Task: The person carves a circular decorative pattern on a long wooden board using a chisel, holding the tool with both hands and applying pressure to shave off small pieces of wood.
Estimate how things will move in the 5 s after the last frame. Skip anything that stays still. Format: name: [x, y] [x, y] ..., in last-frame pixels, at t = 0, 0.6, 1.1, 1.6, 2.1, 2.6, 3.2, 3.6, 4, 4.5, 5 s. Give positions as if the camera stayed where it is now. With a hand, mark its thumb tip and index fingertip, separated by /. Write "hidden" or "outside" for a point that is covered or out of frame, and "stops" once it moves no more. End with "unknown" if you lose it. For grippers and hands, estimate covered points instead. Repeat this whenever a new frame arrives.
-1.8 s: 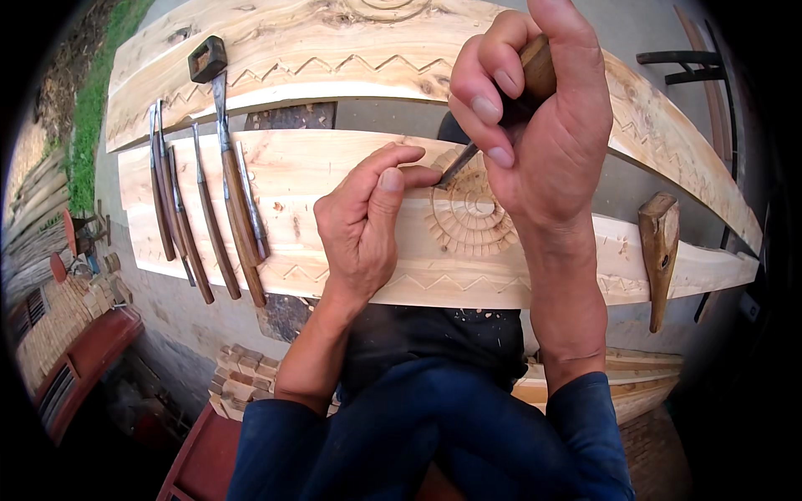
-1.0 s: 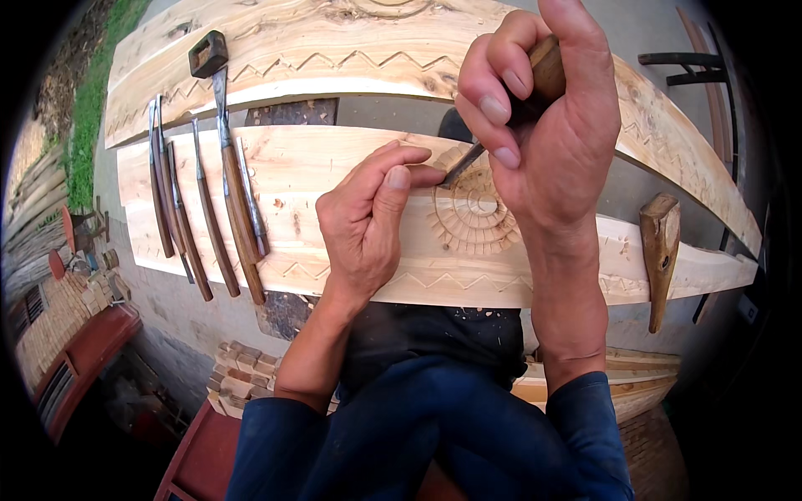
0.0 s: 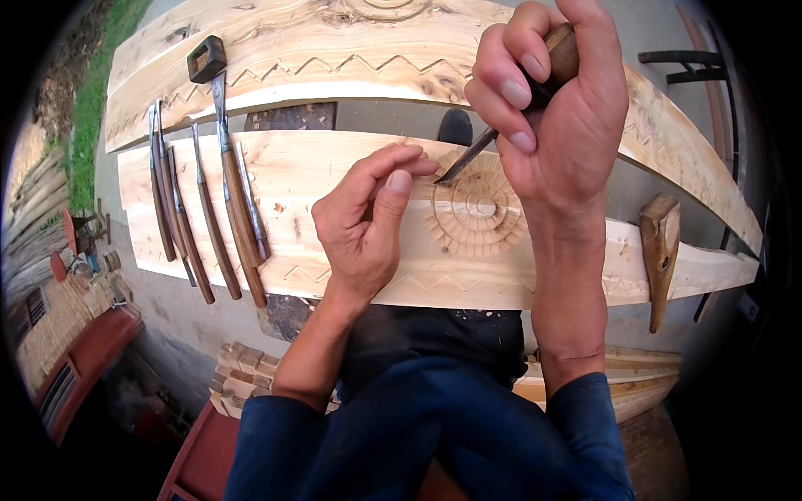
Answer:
wooden-handled carving chisel: [509, 118] [500, 125] [496, 125] [492, 127] [511, 116] [501, 121] [495, 125] [480, 121] [458, 295] [463, 290] [462, 285]
left hand: [402, 171]/[414, 145] [410, 171]/[421, 154] [411, 171]/[422, 155] [413, 171]/[426, 156] [415, 174]/[427, 156] [409, 171]/[418, 149] [411, 173]/[423, 156] [422, 176]/[424, 155] [473, 254]/[473, 223] [469, 247]/[463, 229] [465, 245]/[463, 227]
right hand: outside/[551, 64] outside/[537, 65] outside/[535, 68] outside/[524, 70] outside/[558, 61] outside/[544, 63] outside/[532, 72] outside/[505, 72] [436, 464]/[447, 389] [460, 453]/[461, 382] [462, 445]/[457, 374]

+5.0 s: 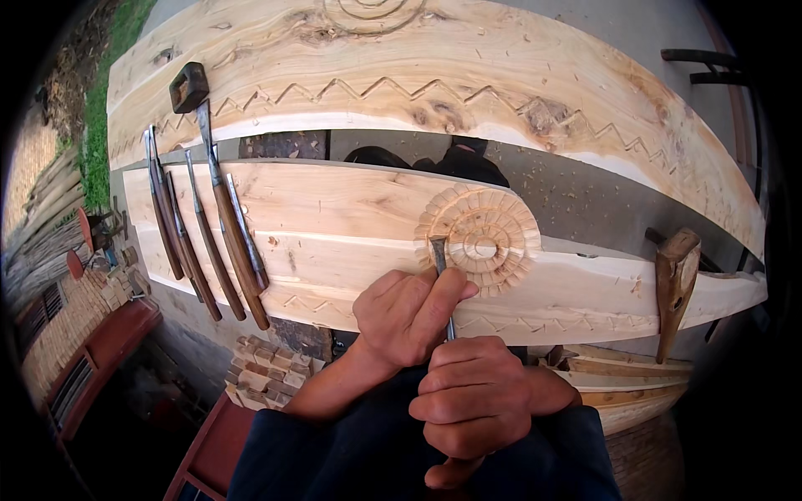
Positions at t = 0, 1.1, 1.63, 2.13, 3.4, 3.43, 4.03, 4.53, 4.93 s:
wooden-handled carving chisel: [451, 336] [435, 353] [505, 212] [484, 190] [477, 171] [477, 171] [477, 171] [516, 178] [464, 146]
left hand: [464, 283]/[460, 268] [443, 299]/[445, 275] [452, 221]/[457, 199] [445, 214]/[448, 198] [453, 201]/[454, 189] [452, 199]/[452, 187] [451, 198]/[450, 185] [463, 204]/[462, 188] [448, 193]/[452, 183]
right hand: [427, 492]/[437, 422] [411, 485]/[419, 436] [715, 194]/[492, 228] [641, 20]/[488, 217] outside/[504, 123] outside/[495, 126] outside/[501, 132] [680, 39]/[562, 155] outside/[464, 95]

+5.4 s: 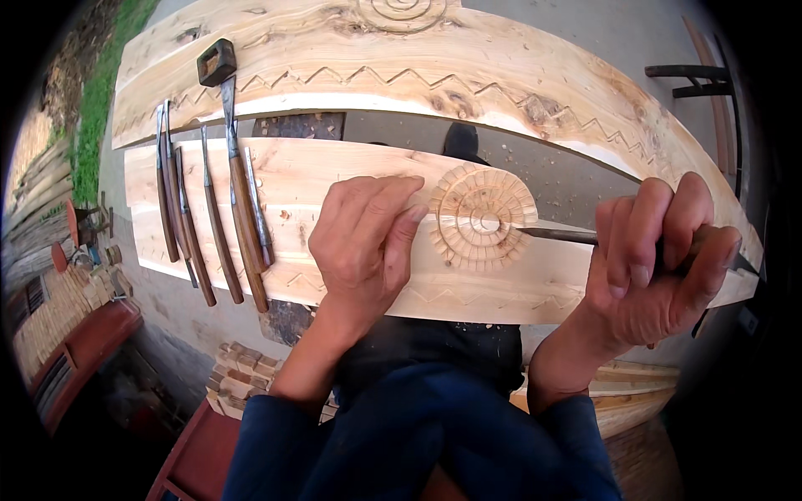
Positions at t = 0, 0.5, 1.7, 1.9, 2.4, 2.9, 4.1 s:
wooden-handled carving chisel: [599, 239] [585, 254] [466, 264] [475, 249] [482, 275] [475, 262] [480, 277]
left hand: [422, 205]/[415, 177] [471, 295]/[456, 250] [487, 263]/[475, 224] [490, 262]/[482, 224] [494, 272]/[486, 240] [490, 266]/[481, 236] [488, 273]/[479, 243]
right hand: [754, 241]/[681, 263] [721, 362]/[655, 304] [437, 452]/[460, 345] [473, 436]/[475, 335] [498, 445]/[493, 366] [480, 449]/[477, 349] [506, 460]/[500, 370]

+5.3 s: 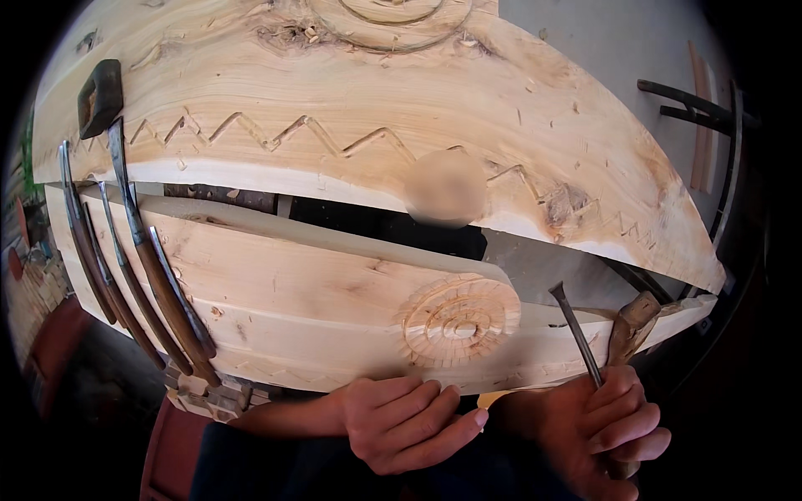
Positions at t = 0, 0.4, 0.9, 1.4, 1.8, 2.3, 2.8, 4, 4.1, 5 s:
wooden-handled carving chisel: [595, 374] [531, 414] [519, 400] [595, 409] [591, 402] [521, 462] [479, 487] [422, 453] [374, 460] [396, 375]
left hand: [468, 417]/[480, 408] [473, 365]/[495, 334] [458, 346]/[485, 318] [486, 411]/[497, 398] [487, 416]/[482, 397] [458, 428]/[471, 420] [402, 444]/[407, 453] [410, 372]/[426, 368] [406, 365]/[411, 343] [427, 345]/[430, 317]
right hand: outside/[613, 451] outside/[572, 500] outside/[559, 491] outside/[580, 493] [637, 495]/[613, 464] [611, 495]/[570, 481] outside/[489, 476] outside/[457, 480] outside/[423, 500] [318, 482]/[356, 451]

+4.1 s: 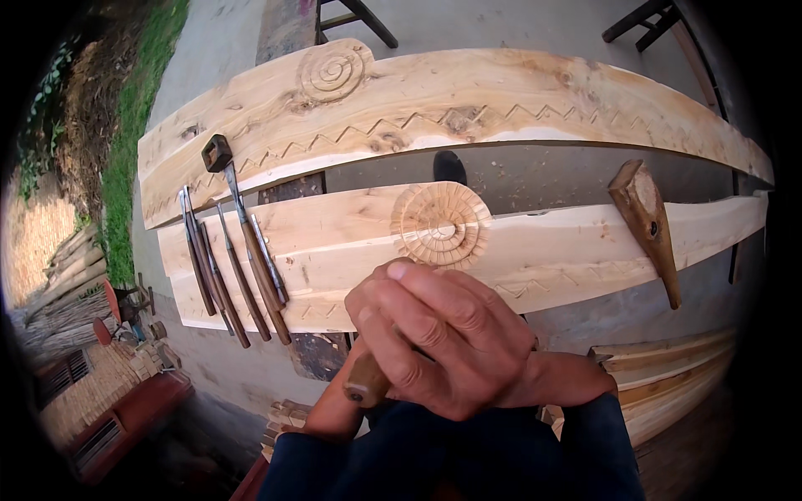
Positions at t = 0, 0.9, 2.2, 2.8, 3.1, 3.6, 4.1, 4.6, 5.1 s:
wooden-handled carving chisel: [386, 341] [403, 267] [404, 262] [404, 255] [404, 256] [400, 257] [392, 248] [390, 248] [385, 242]
left hand: [428, 285]/[428, 264] [434, 257]/[421, 224] [429, 257]/[422, 218] [427, 258]/[416, 224] [424, 256]/[410, 222] [426, 254]/[414, 226] [424, 244]/[413, 228] stops
right hand: [367, 355]/[389, 311] [342, 378]/[373, 335] [335, 372]/[371, 327] [336, 349]/[366, 319] [342, 355]/[361, 319] [329, 354]/[352, 316] [312, 336]/[343, 292] [295, 321]/[329, 290] [295, 302]/[336, 287]

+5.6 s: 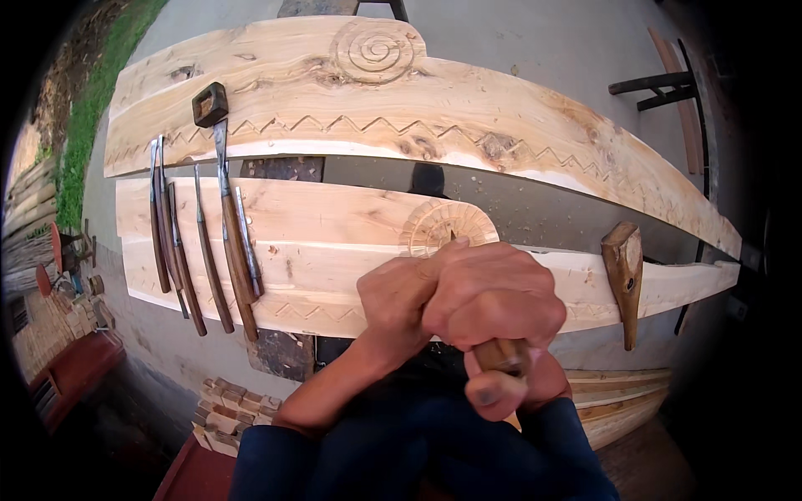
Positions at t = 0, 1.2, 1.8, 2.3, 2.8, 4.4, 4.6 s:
wooden-handled carving chisel: [479, 301] [523, 246] [528, 250] [524, 245] [523, 246] [513, 240] [505, 241]
left hand: [463, 275]/[465, 248] [487, 266]/[485, 218] stops
right hand: [460, 381]/[464, 332] [668, 263]/[588, 284] unknown

